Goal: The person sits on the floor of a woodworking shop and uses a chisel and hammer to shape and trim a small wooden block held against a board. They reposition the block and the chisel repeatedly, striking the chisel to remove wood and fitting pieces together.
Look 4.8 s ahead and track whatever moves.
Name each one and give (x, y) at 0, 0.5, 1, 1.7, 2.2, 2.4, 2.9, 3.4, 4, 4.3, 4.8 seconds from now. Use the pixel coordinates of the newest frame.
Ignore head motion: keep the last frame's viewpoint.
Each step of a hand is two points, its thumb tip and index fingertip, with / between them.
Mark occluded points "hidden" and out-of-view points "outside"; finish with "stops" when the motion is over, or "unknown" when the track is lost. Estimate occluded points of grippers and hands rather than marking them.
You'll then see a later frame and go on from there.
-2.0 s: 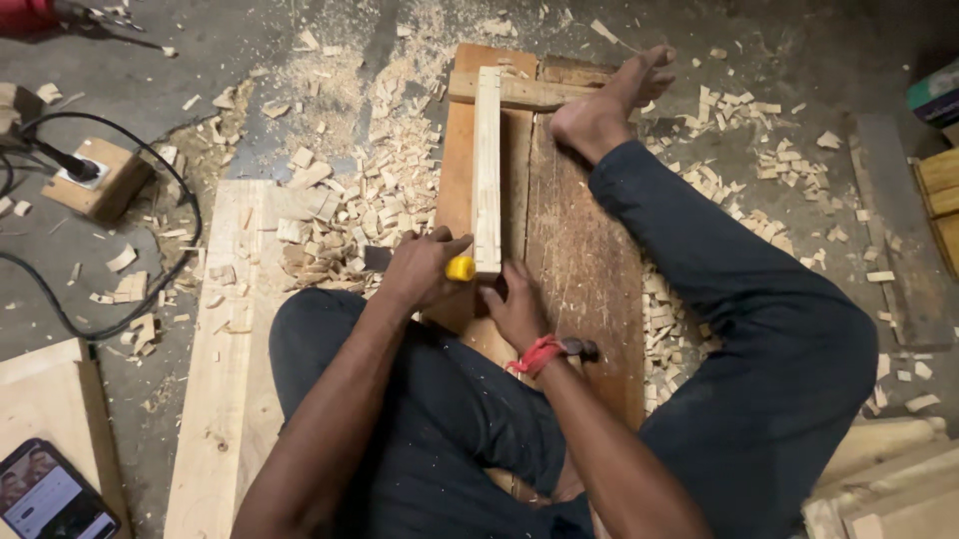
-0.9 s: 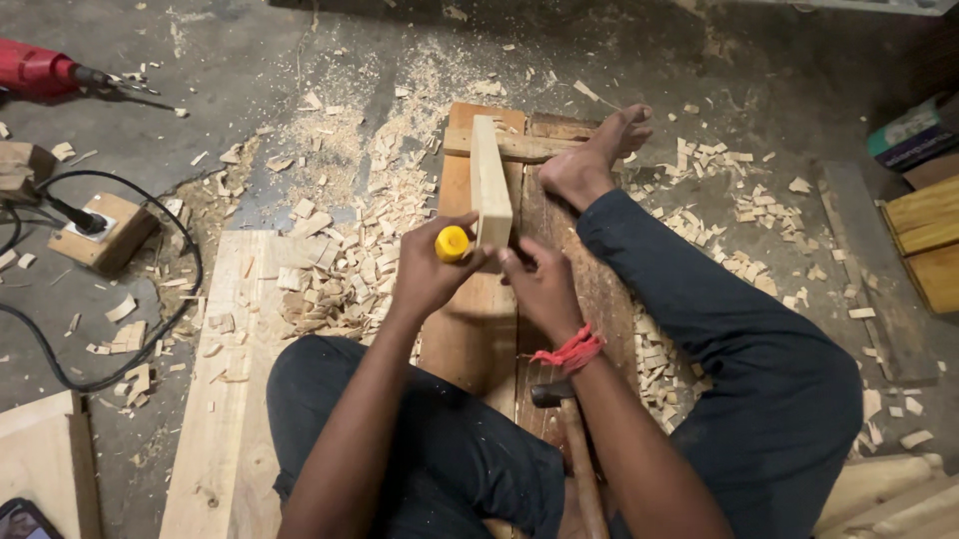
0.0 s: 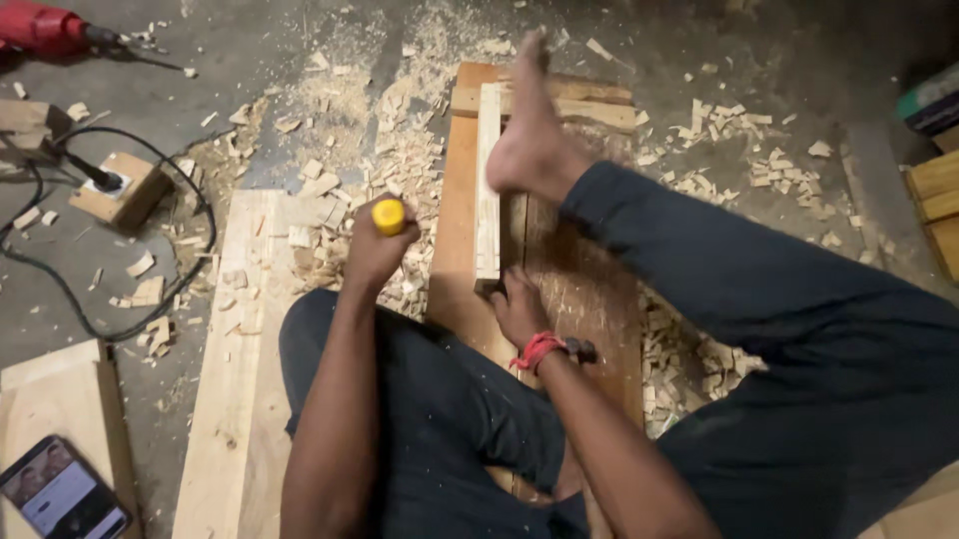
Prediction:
chisel with yellow handle: (390, 219) (441, 225) (474, 229) (491, 220) (478, 228) (488, 230) (493, 238) (489, 239) (450, 228) (461, 228) (469, 218)
hammer with wooden handle: (581, 356) (581, 356) (584, 402) (709, 265) (684, 194) (530, 224) (681, 185) (671, 205) (579, 274) (611, 293) (615, 291)
left hand: (425, 222)/(418, 212) (484, 230)/(468, 234) (503, 243)/(491, 240) (520, 241)/(504, 236) (513, 246)/(498, 239) (509, 252)/(501, 233) (519, 257)/(505, 251) (513, 259)/(502, 250) (487, 238)/(474, 243) (501, 240)/(485, 242) (503, 237)/(491, 235)
right hand: (493, 291)/(493, 277) (503, 304)/(511, 288) (563, 396)/(564, 367) (692, 232)/(681, 185) (619, 213)/(596, 186) (570, 256)/(569, 251) (585, 243)/(571, 172) (640, 150)/(626, 187) (582, 304)/(585, 292) (610, 335)/(608, 325) (603, 341)/(603, 331)

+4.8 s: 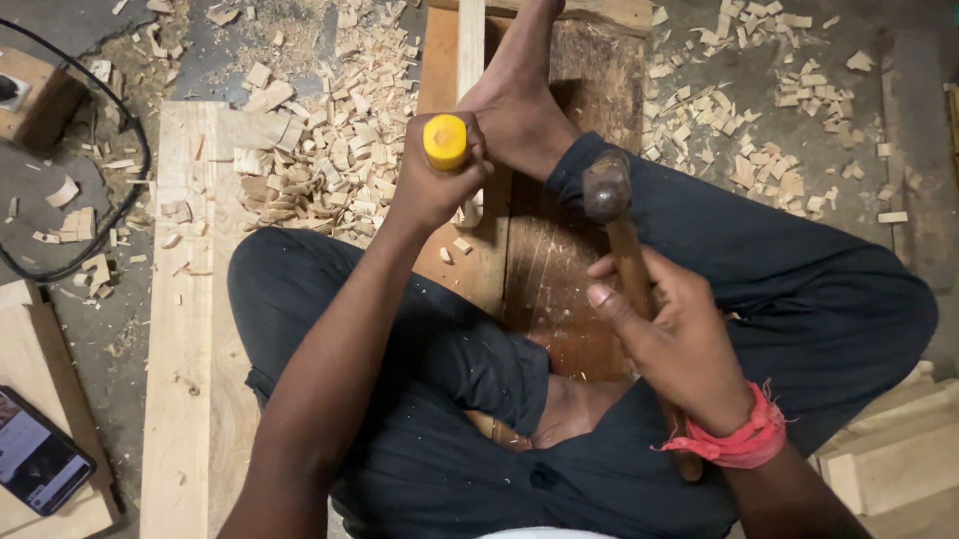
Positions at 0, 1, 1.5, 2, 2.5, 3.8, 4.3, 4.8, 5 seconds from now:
chisel with yellow handle: (445, 142) (477, 145) (466, 150) (474, 155) (477, 159) (481, 167) (481, 174) (466, 163) (445, 141)
hammer with wooden handle: (637, 284) (637, 167) (761, 109) (742, 150) (742, 178) (685, 147) (716, 205) (556, 235) (633, 301)
left hand: (487, 166)/(472, 164) (511, 173)/(494, 152) (501, 169)/(485, 163) (506, 172)/(489, 169) (508, 181)/(493, 176) (511, 195)/(497, 184) (508, 203)/(495, 191) (503, 191)/(495, 177) (459, 161)/(434, 116)
right hand: (598, 295)/(598, 282) (613, 147)/(615, 120) (596, 156)/(607, 145) (424, 118)/(391, 53) (444, 119)/(427, 77) (441, 142)/(418, 94) (717, 126)/(724, 84) (547, 253)/(558, 240) (597, 304)/(599, 293)

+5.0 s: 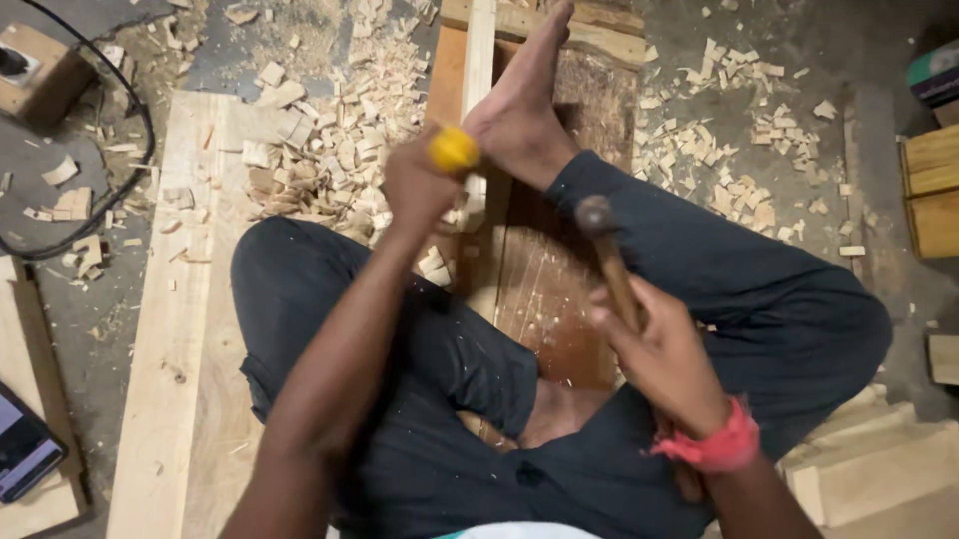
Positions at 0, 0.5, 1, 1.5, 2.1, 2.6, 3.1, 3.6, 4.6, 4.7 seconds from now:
chisel with yellow handle: (453, 150) (496, 133) (530, 152) (544, 141) (521, 140) (519, 154) (504, 180) (506, 179) (535, 151) (530, 152)
hammer with wooden handle: (625, 307) (655, 361) (660, 366) (687, 321) (820, 322) (618, 171) (566, 218) (558, 208) (697, 232) (699, 236)
left hand: (465, 170)/(444, 126) (533, 165)/(528, 139) (566, 189)/(556, 164) (574, 182)/(567, 156) (543, 176)/(538, 156) (544, 184)/(542, 161) (532, 190)/(543, 142) (531, 206)/(527, 193) (547, 187)/(548, 165) (552, 185)/(552, 163)
right hand: (591, 308)/(593, 299) (622, 367)/(618, 352) (626, 367)/(620, 351) (648, 324)/(640, 307) (707, 216)/(708, 187) (601, 201)/(605, 173) (563, 238)/(567, 201) (578, 232)/(586, 211) (652, 248)/(658, 250) (652, 252)/(660, 257)

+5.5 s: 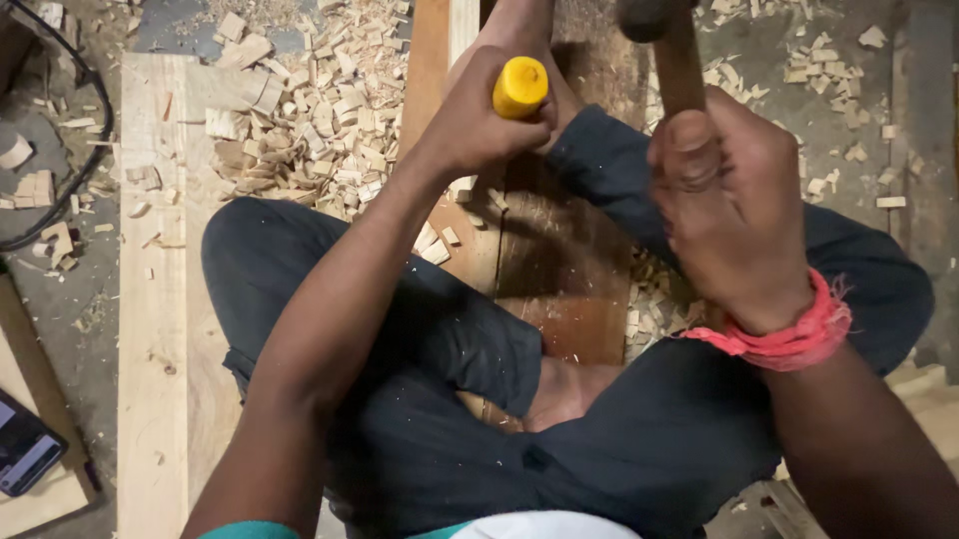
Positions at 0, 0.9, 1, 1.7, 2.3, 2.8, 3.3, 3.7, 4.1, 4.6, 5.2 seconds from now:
pale wooden block: (463, 39) (463, 39) (463, 39) (463, 39) (463, 39) (463, 39) (463, 39) (463, 39) (463, 39) (465, 50) (493, 70)
chisel with yellow handle: (520, 88) (525, 140) (526, 131) (511, 127) (504, 148) (486, 145) (434, 129) (395, 117) (335, 100) (434, 164) (397, 108)
hammer with wooden handle: (683, 97) (590, 155) (605, 136) (623, 145) (565, 168) (557, 184) (541, 192) (542, 193) (558, 364) (550, 281) (550, 281)
left hand: (552, 131)/(544, 104) (561, 177)/(561, 129) (552, 174)/(552, 127) (539, 164)/(537, 135) (532, 175)/(535, 127) (524, 183)/(531, 134) (513, 180)/(513, 153) (508, 167)/(506, 155) (393, 88)/(378, 83) (445, 188)/(428, 156) (406, 117)/(386, 94)
right hand: (686, 136)/(661, 176) (560, 165)/(604, 180) (602, 159)/(641, 182) (608, 178)/(604, 163) (561, 175)/(587, 187) (563, 191)/(583, 203) (537, 188)/(572, 196) (551, 194)/(577, 209) (527, 321)/(546, 282) (480, 226)/(474, 210) (451, 177)/(522, 121)

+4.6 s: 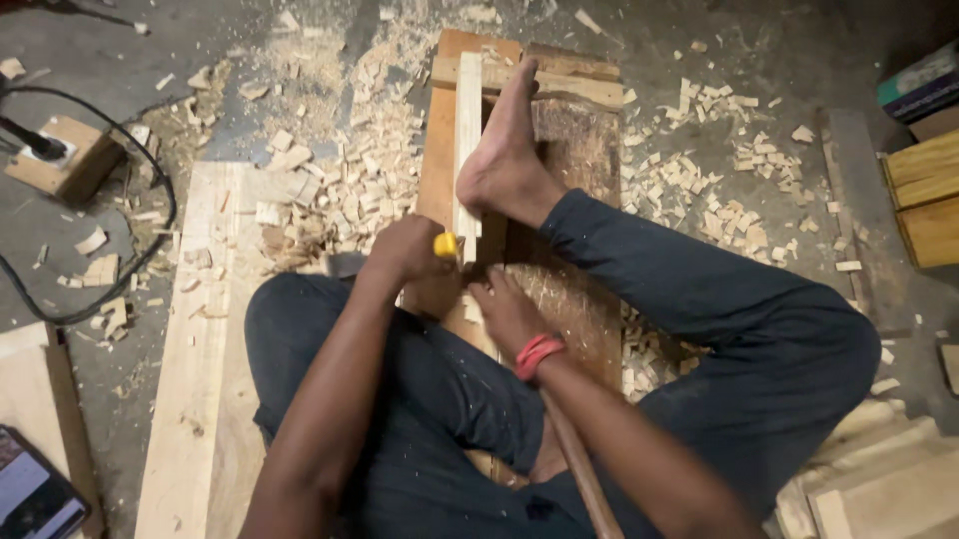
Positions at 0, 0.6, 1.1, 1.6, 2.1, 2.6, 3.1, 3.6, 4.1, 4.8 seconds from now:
pale wooden block: (469, 157) (491, 171) (430, 182) (470, 161) (473, 153) stops
chisel with yellow handle: (444, 246) (414, 201) (425, 201) (446, 218) (389, 188) (435, 168) (433, 209) (448, 209) (452, 193) (484, 202)
hammer with wooden handle: (569, 442) (569, 442) (569, 442) (569, 442) (569, 442) (569, 442) (562, 446) (563, 448) (564, 450) (706, 301)
left hand: (453, 265)/(438, 239) (421, 208)/(405, 191) (446, 209)/(430, 184) (457, 234)/(459, 193) (418, 188)/(406, 182) (453, 194)/(447, 165) (468, 230)/(462, 228) (479, 231)/(471, 226) (482, 216)/(475, 214) (506, 225)/(497, 220)
right hand: (483, 298)/(478, 284) (457, 256)/(516, 209) (469, 262)/(480, 239) (465, 263)/(493, 229) (458, 245)/(480, 231) (479, 302)/(489, 279) (528, 389)/(543, 365) (527, 384)/(541, 360) (526, 383)/(540, 361) (679, 249)/(736, 151)

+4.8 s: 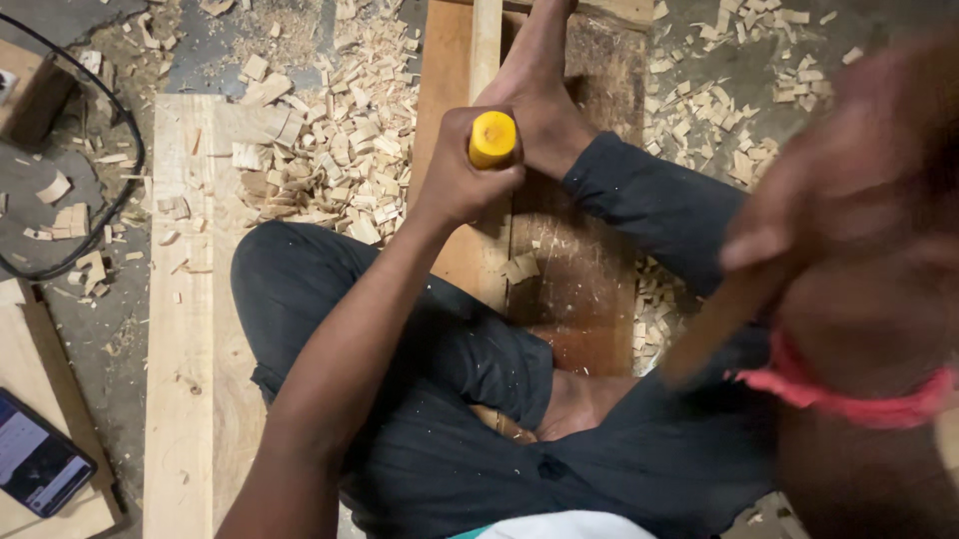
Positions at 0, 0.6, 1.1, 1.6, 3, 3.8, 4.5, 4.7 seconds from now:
chisel with yellow handle: (491, 141) (494, 142) (522, 141) (504, 141) (522, 156) (431, 157) (490, 136) (496, 152)
hammer with wooden handle: (772, 277) (789, 197) (876, 182) (872, 231) (800, 264) (752, 228) (753, 134) (579, 157)
left hand: (516, 168)/(506, 162) (519, 169)/(509, 159) (543, 171)/(536, 150) (529, 167)/(511, 157) (547, 185)/(548, 158) (480, 170)/(463, 169) (527, 157)/(515, 149) (526, 170)/(522, 154)
right hand: (731, 205)/(828, 79) (672, 148)/outside (762, 162)/outside (575, 191)/(557, 79) (735, 208)/(779, 149) (691, 222)/(701, 202) (670, 137)/(691, 113) (559, 150)/(559, 105)

